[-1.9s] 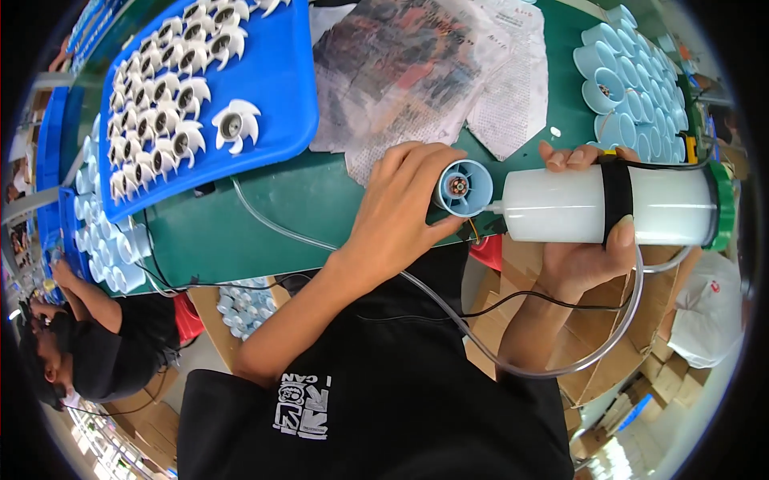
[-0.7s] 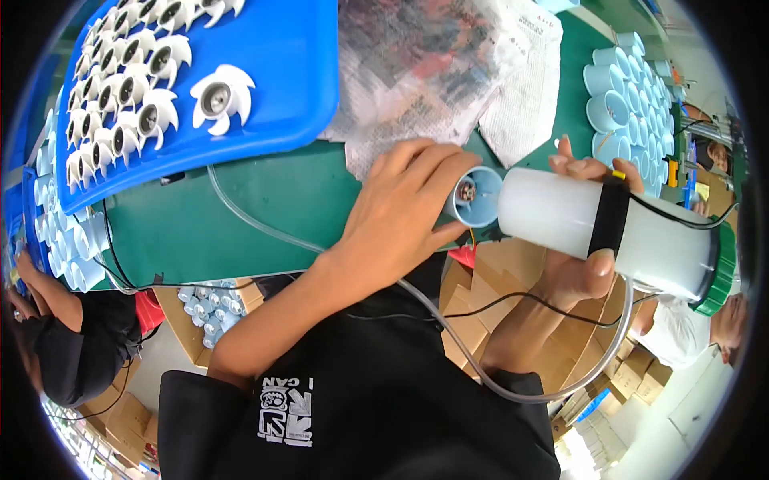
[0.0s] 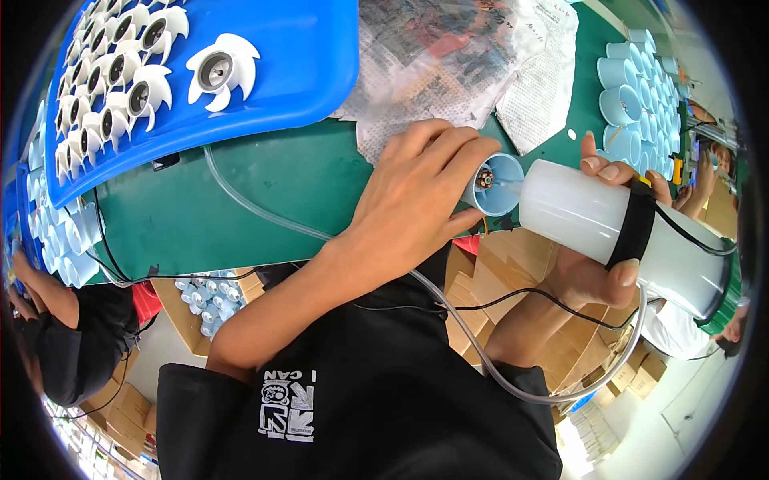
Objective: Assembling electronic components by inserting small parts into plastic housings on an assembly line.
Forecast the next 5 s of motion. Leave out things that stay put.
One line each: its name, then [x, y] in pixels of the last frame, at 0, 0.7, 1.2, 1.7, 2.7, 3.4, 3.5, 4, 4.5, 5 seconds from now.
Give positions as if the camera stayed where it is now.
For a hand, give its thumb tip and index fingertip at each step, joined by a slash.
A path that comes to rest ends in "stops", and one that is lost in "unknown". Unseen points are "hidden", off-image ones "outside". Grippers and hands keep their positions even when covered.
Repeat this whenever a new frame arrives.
white dispenser bottle with green cap: [625, 228] [617, 243] [620, 238] [617, 237] [631, 182] [639, 198] [636, 205] [628, 191] [631, 201] [632, 218]
white fan impeller: [160, 32] [160, 32] [160, 32] [160, 32] [160, 32] [160, 32] [160, 32] [102, 49] [95, 48] [349, 175]
right hand: [630, 306]/[659, 170] [604, 334]/[653, 175] [614, 323]/[660, 179] [613, 318]/[658, 175] [656, 217]/[641, 149] [663, 224]/[651, 159] [659, 230]/[646, 167] [653, 211]/[637, 155] [654, 226]/[642, 166] [654, 247]/[651, 183]

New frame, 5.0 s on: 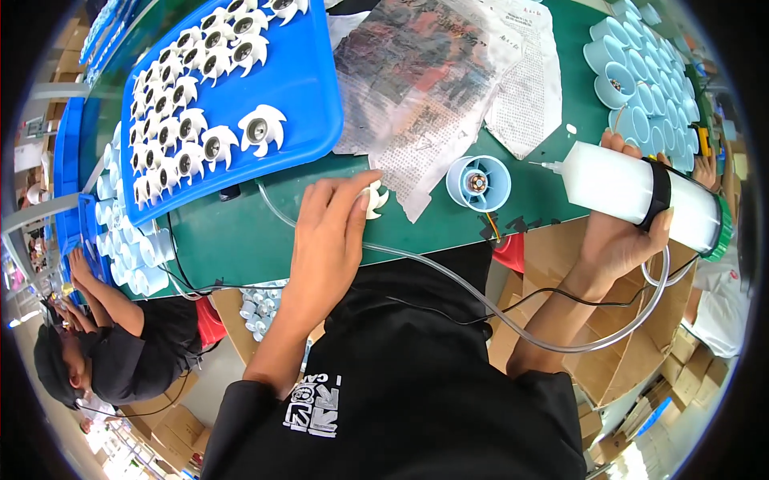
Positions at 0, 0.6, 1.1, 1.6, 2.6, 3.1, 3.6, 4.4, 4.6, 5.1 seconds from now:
white dispenser bottle with green cap: [643, 194] [639, 202] [636, 207] [630, 199] [618, 171] [625, 189] [649, 222] [669, 280] [664, 274] [654, 234]
light blue fan housing: [478, 184] [478, 184] [478, 184] [478, 184] [478, 190] [233, 210] [106, 163] hidden hidden hidden
white fan impeller: [371, 199] [479, 199] [485, 189] [487, 193] [483, 190] [201, 242] [100, 164] hidden hidden hidden
light blue fan housing: hidden hidden hidden hidden hidden hidden hidden [628, 161] [617, 154] [470, 176]
left hand: [365, 207]/[373, 177] [475, 228]/[491, 176] [480, 197]/[493, 167] [470, 170]/[455, 175] [482, 215]/[472, 168] [279, 245]/[194, 194] [111, 160]/[97, 169] [593, 176]/[599, 113] [604, 183]/[611, 127] [473, 202]/[465, 141]
right hand: [669, 217]/[656, 152] [666, 225]/[651, 159] [655, 224]/[640, 158] [652, 215]/[634, 151] [647, 179]/[621, 134] [671, 199]/[649, 162] [644, 213]/[643, 166] [687, 322]/[694, 248] [688, 309]/[691, 242] [684, 273]/[663, 191]

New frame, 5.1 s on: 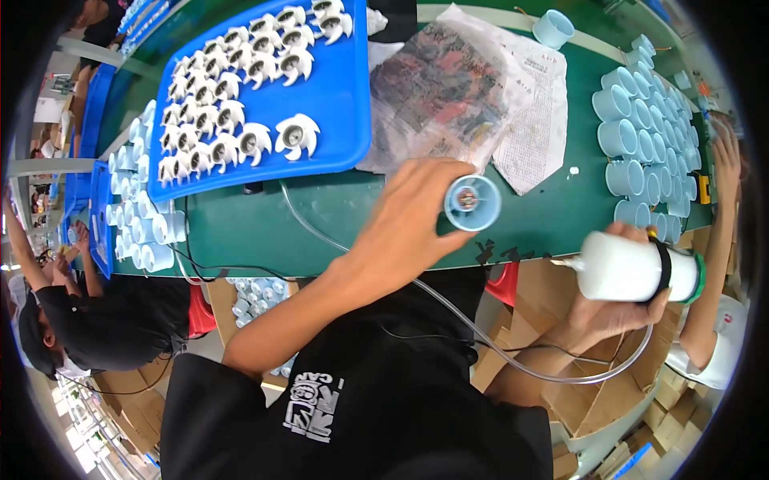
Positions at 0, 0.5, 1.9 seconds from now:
white dispenser bottle with green cap: [637, 270] [579, 205] [557, 217]
left hand: [472, 227]/[471, 171] [457, 234]/[451, 176] unknown
right hand: [664, 307]/[649, 232] [597, 228]/[586, 142] [556, 247]/[576, 140]

